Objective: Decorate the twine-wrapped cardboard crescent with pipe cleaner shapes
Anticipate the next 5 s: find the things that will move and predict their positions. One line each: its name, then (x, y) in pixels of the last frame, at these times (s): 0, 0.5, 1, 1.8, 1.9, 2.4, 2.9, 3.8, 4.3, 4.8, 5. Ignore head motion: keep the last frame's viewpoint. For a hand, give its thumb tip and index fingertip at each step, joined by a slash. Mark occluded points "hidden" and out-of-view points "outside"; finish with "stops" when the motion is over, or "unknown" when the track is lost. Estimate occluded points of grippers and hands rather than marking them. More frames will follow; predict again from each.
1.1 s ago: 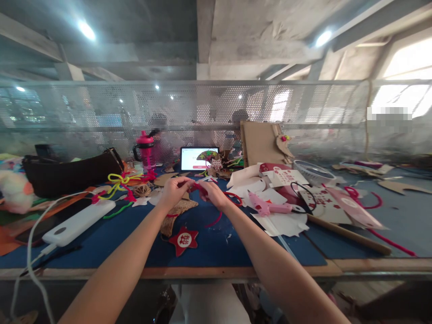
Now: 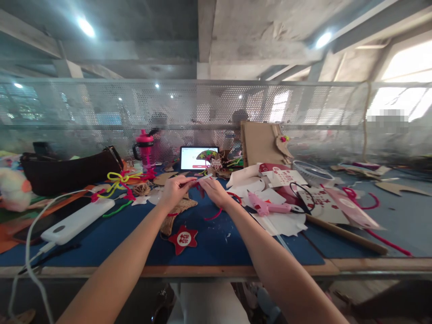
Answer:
right hand: (200, 179)/(204, 196) (197, 185)/(194, 189) (198, 187)/(197, 192) (197, 186)/(197, 196) (201, 180)/(200, 193) (195, 186)/(196, 193) (197, 185)/(201, 195) (196, 186)/(197, 193) stops

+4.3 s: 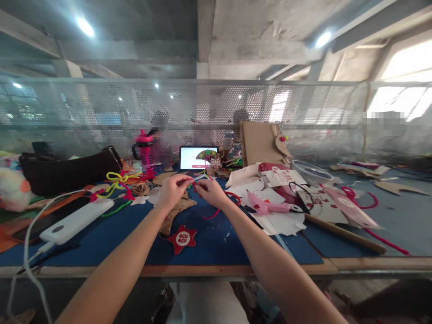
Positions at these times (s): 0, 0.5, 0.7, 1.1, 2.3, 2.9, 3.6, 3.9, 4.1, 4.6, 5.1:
left hand: (193, 180)/(192, 180) (189, 179)/(191, 179) (190, 179)/(190, 180) (189, 181)/(189, 182) (197, 186)/(197, 187) (188, 182)/(190, 182) (198, 193)/(199, 194) (196, 188)/(197, 190) (193, 183)/(195, 180) (190, 184)/(194, 185) (196, 189)/(200, 190)
right hand: (197, 187)/(198, 194) (198, 182)/(199, 192) (198, 184)/(198, 191) (197, 188)/(193, 186) (198, 188)/(201, 195) (197, 190)/(197, 192) (203, 183)/(202, 188) (201, 188)/(199, 195) (198, 190)/(198, 197) (198, 187)/(199, 190) (201, 186)/(201, 193)

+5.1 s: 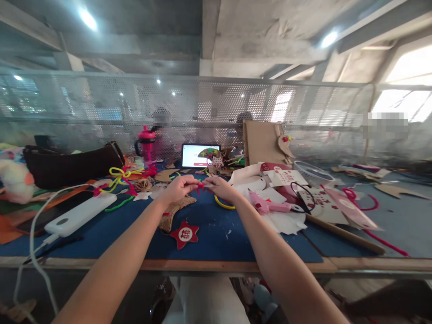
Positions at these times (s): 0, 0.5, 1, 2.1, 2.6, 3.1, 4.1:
left hand: (199, 186)/(203, 187) (192, 178)/(197, 177) (195, 184)/(203, 186) (195, 180)/(197, 177) stops
right hand: (204, 183)/(204, 190) (201, 185)/(201, 194) (207, 177)/(205, 181) (202, 187)/(195, 184) (204, 174)/(200, 186) (203, 174)/(200, 187) unknown

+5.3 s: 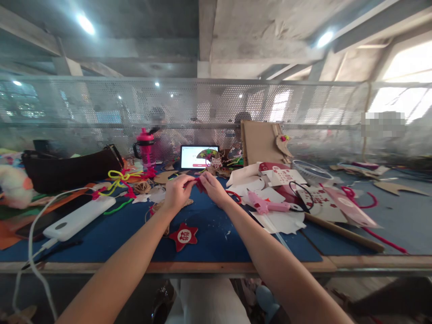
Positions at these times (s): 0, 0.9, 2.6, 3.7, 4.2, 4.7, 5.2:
right hand: (200, 175)/(201, 183) (202, 182)/(202, 188) (199, 178)/(198, 185) (198, 179)/(197, 178) (197, 181)/(196, 179) (196, 183)/(195, 184) (202, 183)/(210, 188)

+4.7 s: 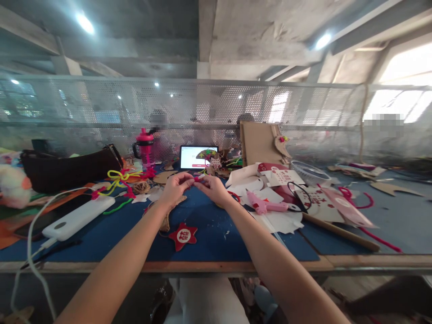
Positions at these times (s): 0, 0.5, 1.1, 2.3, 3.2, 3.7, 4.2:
right hand: (195, 184)/(195, 185) (201, 184)/(209, 189) (199, 182)/(197, 178) unknown

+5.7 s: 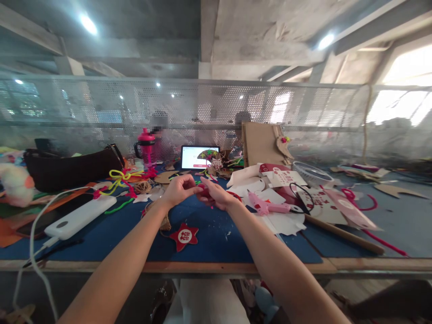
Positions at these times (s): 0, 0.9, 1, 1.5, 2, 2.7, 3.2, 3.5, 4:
magenta pipe cleaner: (203, 189) (204, 191) (204, 191) (205, 191) (205, 196) (201, 189) (204, 194) (202, 191) (208, 198)
left hand: (203, 189)/(193, 190) (201, 188)/(193, 190) (201, 188)/(193, 191) (199, 191)/(196, 192) (203, 195)/(196, 195) (201, 193)/(194, 194) (199, 193)/(194, 193) (201, 198)/(195, 196) (203, 194)/(196, 194)

